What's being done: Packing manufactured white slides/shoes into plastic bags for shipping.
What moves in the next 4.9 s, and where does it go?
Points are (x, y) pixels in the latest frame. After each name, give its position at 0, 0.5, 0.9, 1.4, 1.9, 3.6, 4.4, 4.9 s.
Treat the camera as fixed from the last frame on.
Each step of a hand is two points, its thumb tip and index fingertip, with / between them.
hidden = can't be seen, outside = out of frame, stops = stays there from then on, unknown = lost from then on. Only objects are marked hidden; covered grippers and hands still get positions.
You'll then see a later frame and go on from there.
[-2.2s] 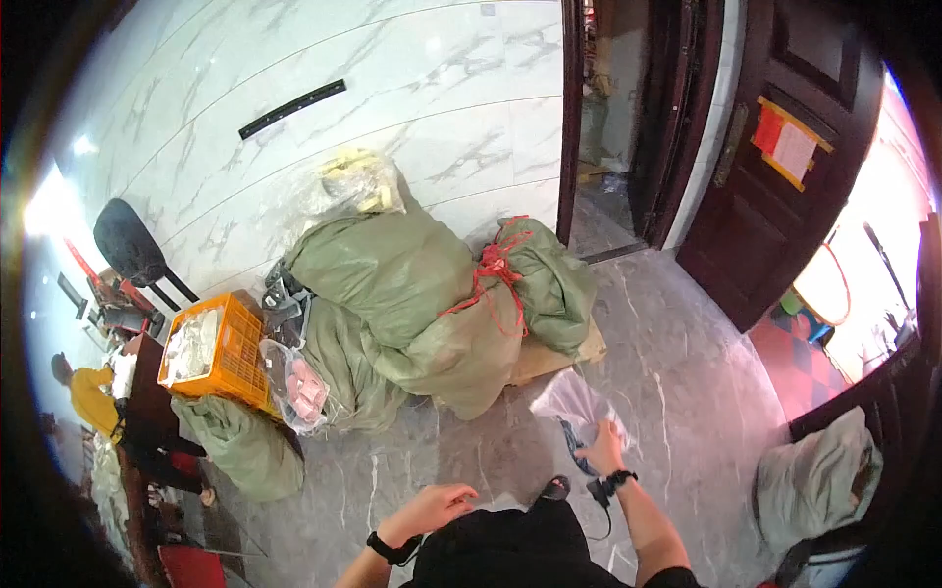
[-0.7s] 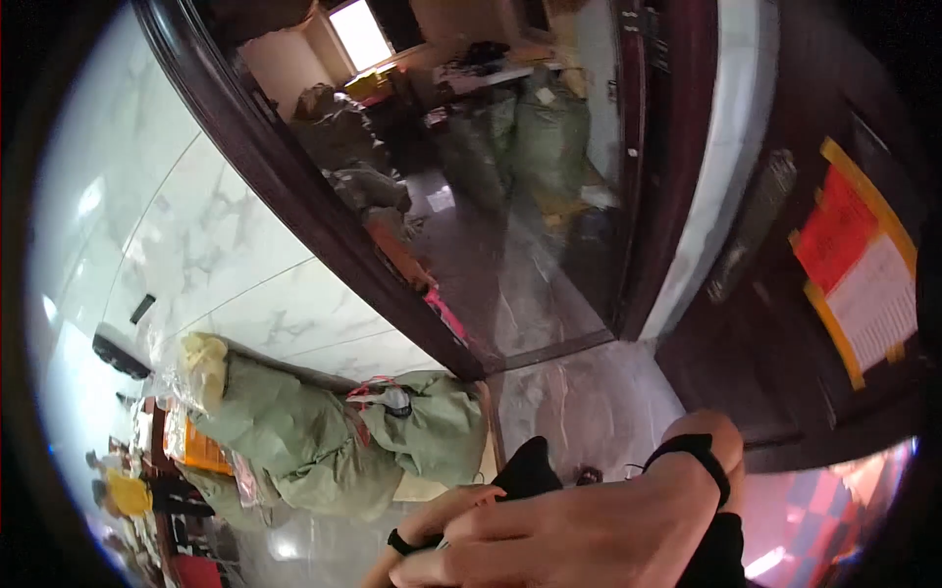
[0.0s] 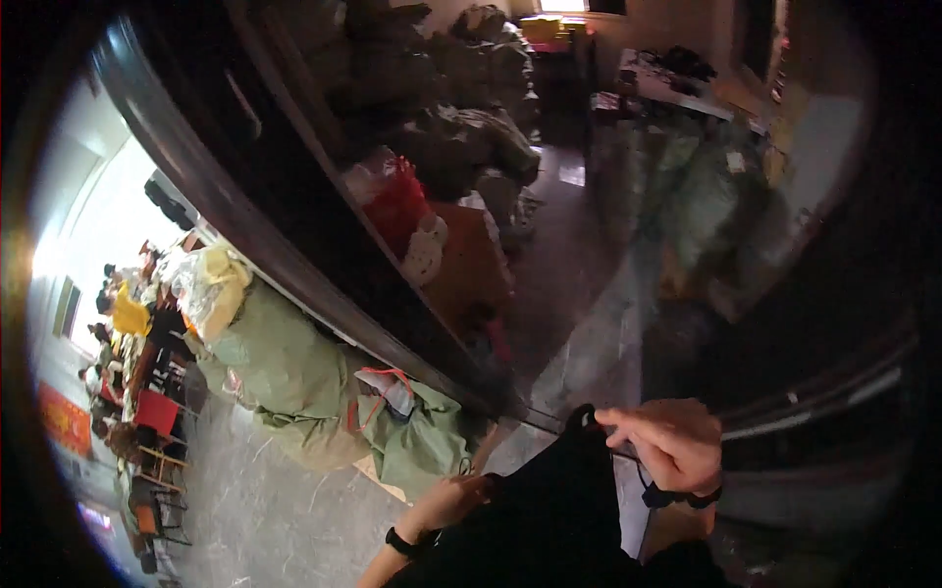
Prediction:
loose translucent plastic bag: (368, 173) (368, 173) (368, 173) (368, 173) (337, 174) (349, 181) (349, 181) hidden
left hand: (486, 500)/(494, 485) (556, 411)/(551, 402) (571, 338)/(565, 338) (544, 283)/(537, 282) (541, 282)/(532, 287) unknown
right hand: (617, 450)/(598, 421) (604, 259)/(588, 250) (597, 255)/(586, 255) (430, 203)/(405, 174) (354, 161)/(347, 159) (542, 224)/(535, 231) (604, 281)/(605, 288) (587, 383)/(590, 393)

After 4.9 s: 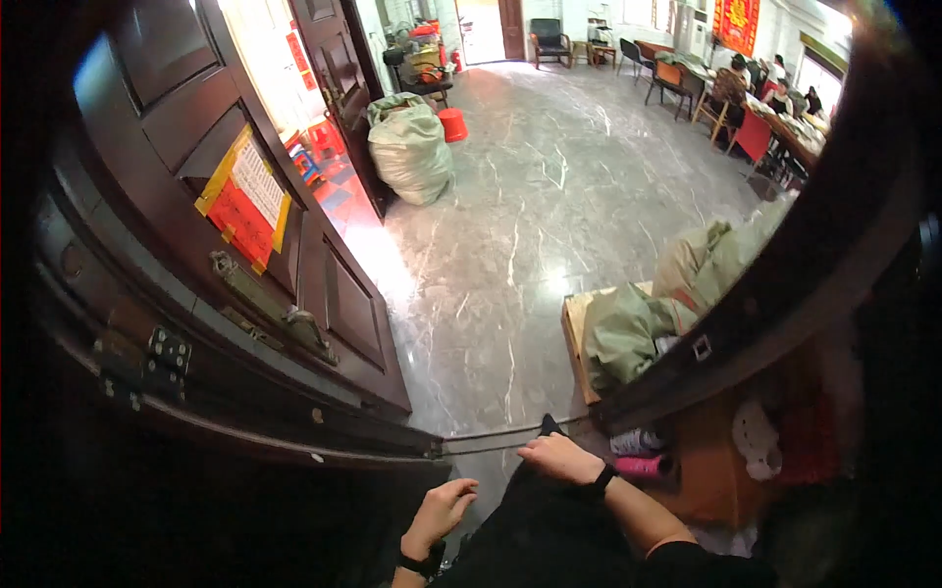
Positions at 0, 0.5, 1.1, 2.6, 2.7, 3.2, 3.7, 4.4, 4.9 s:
left hand: (474, 495)/(475, 482) (446, 377)/(444, 373) (401, 329)/(405, 334) (468, 88)/(468, 91) (469, 85)/(468, 88) (472, 74)/(470, 78) (447, 77)/(444, 79) (425, 78)/(418, 84) (411, 83)/(405, 89)
right hand: (535, 463)/(526, 457) (508, 343)/(500, 342) (501, 242)/(500, 242) (531, 101)/(531, 103) (532, 98)/(532, 99) (514, 87)/(512, 89) (494, 85)/(490, 88) (473, 101)/(473, 102) (449, 114)/(446, 114)

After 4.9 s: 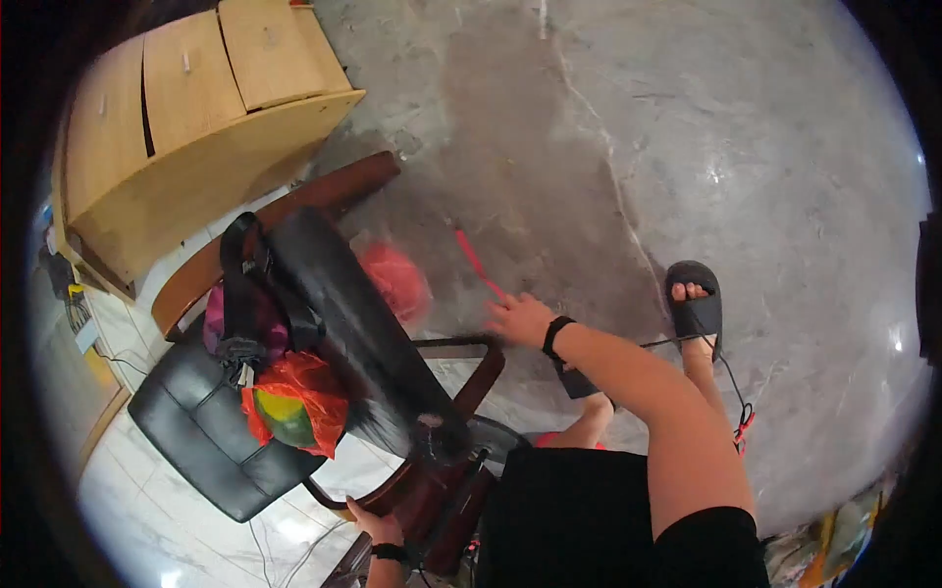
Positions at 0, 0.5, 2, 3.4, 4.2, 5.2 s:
left hand: (347, 498)/(358, 491) (366, 502)/(370, 511) unknown
right hand: (503, 328)/(490, 321) (429, 315)/(416, 315) unknown

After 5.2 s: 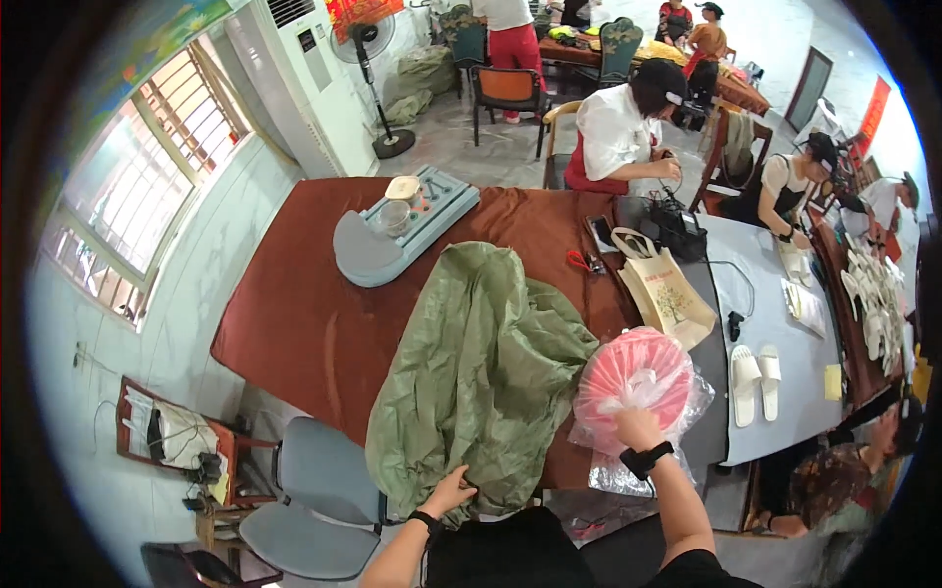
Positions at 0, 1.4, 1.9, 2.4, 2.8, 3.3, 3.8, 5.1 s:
red twine roll in clear bag: (636, 385) (635, 389) (635, 389) (637, 383) (599, 384) (494, 400) (498, 422) (498, 422)
green woven sack: (471, 379) (484, 477) (484, 471) (489, 467) (484, 468) (470, 487) (474, 493) (485, 490)
black chair with orange backrest: (626, 559) (626, 559) (626, 559) (626, 559) (626, 559) (626, 559) (626, 559) (648, 585)
left hand: (476, 491)/(464, 466) (412, 451)/(419, 435) (396, 434)/(408, 419) (412, 426)/(415, 405) (414, 422)/(413, 400) (410, 420)/(408, 399) (408, 481)/(420, 449) (431, 550)/(439, 517)
right hand: (615, 419)/(617, 416) (519, 524)/(513, 497) (578, 444)/(575, 430) (645, 386)/(654, 385) (616, 374)/(623, 367) (486, 418)/(487, 414) (518, 508)/(506, 491) outside

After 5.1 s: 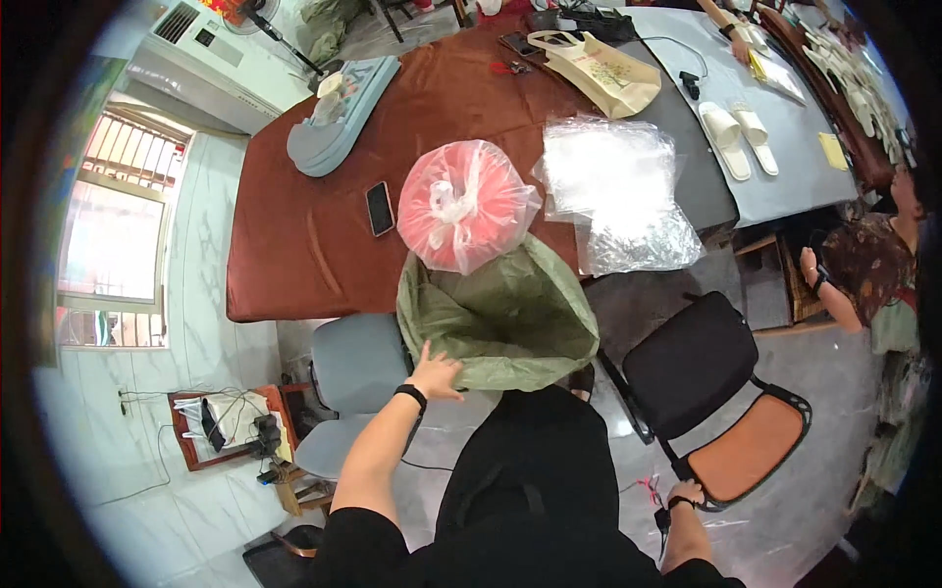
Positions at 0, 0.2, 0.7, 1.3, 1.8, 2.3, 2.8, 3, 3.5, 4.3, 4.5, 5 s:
green woven sack: (497, 320) (496, 325) (481, 320) (457, 295) (457, 295) (498, 310) (480, 304) (492, 307) (479, 307) (487, 306) stops
black chair with orange backrest: (709, 394) (713, 395) (693, 395) (638, 412) (643, 442) (629, 443) (626, 429) (637, 442) (653, 423) (660, 330) hidden hidden
left hand: (462, 400)/(460, 363) (450, 398)/(460, 383) (444, 413)/(457, 375) (464, 425)/(456, 422) (466, 347)/(457, 335) (442, 356)/(439, 344) (438, 374)/(428, 344) (443, 344)/(439, 334) (421, 369)/(412, 353) (491, 367)/(488, 366) (514, 389)/(514, 395) (600, 364)/(588, 353)
right hand: (679, 486)/(681, 487) (684, 496)/(688, 490) (655, 486)/(658, 483) (564, 484)/(565, 486) (558, 477)/(560, 477) (539, 486)/(545, 482) (542, 477)/(530, 475) (567, 454)/(565, 455) (616, 427)/(604, 437) (649, 339)/(645, 359) (675, 327)/(672, 331) (670, 328)/(660, 323)

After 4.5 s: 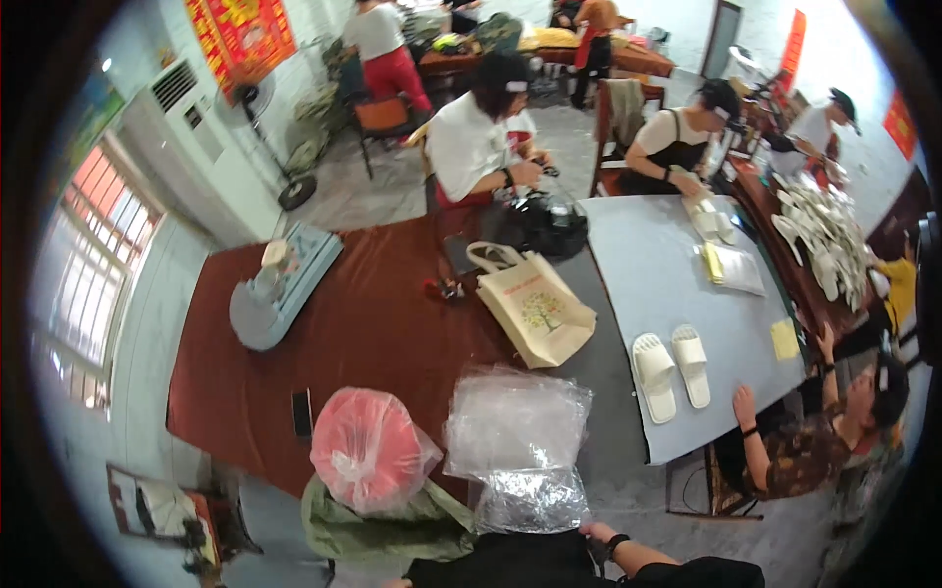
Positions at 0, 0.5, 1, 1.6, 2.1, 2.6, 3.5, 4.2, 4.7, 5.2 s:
green woven sack: (386, 523) (386, 523) (386, 523) (386, 523) (386, 523) (386, 523) (386, 523) (384, 515) (368, 514) (369, 519)
left hand: (415, 576)/(416, 576) (489, 577)/(482, 563) (510, 585)/(526, 578) (534, 549)/(536, 534) (530, 558)/(534, 543) (459, 554)/(455, 541) (467, 547)/(465, 541) (392, 527)/(368, 514) (320, 579)/outside (300, 569)/(299, 579)
right hand: (581, 533)/(580, 533) (570, 541)/(564, 534) (557, 552)/(547, 534) (553, 529)/(547, 520) (553, 532)/(556, 523) (598, 537)/(594, 535) (596, 510)/(591, 500) (437, 542)/(423, 543) (437, 495)/(415, 494) (427, 501)/(406, 500)

